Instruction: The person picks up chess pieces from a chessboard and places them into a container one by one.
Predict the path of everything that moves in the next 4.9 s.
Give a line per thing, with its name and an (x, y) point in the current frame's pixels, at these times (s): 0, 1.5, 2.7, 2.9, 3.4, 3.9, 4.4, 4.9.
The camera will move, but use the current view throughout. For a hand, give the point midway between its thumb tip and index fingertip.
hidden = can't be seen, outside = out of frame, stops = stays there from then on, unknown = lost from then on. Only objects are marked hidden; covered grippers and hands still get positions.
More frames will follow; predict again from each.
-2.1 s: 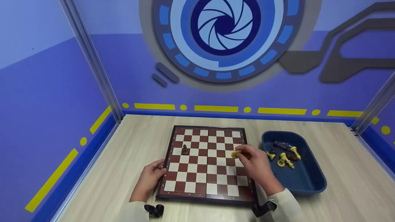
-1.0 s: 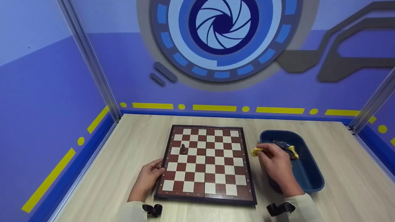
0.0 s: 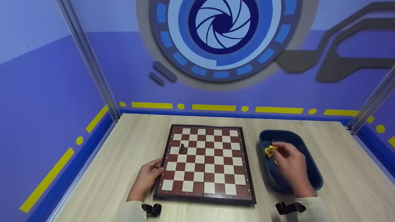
cream chess piece: (269, 150) hidden (298, 172) stops
right hand: (274, 149) (275, 154) (256, 150) (252, 149) (240, 149) (229, 149) (219, 149) (212, 148)

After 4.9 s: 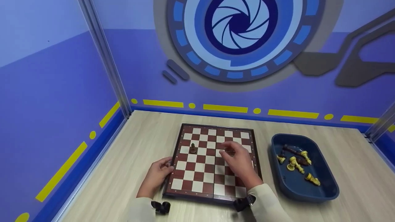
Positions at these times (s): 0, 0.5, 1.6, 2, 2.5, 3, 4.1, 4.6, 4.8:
dark brown chess piece: (193, 149) (193, 149) (193, 149) (193, 149) (193, 149) (194, 148) (201, 151) (209, 154) (211, 154)
right hand: (223, 150) (215, 148) (201, 149) (196, 148) (193, 148) (194, 148) (202, 150) (210, 152) (213, 153)

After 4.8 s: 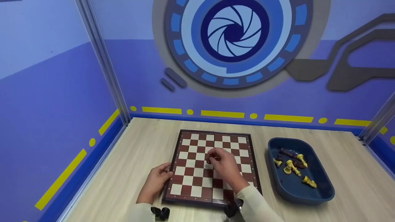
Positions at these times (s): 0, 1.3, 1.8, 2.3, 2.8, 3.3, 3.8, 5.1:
dark brown chess piece: (209, 159) (233, 161) (245, 161) (257, 160) (265, 162) (273, 163) (278, 163) (284, 165)
right hand: (211, 157) (235, 159) (247, 158) (259, 158) (268, 159) (276, 161) (281, 162) (284, 165)

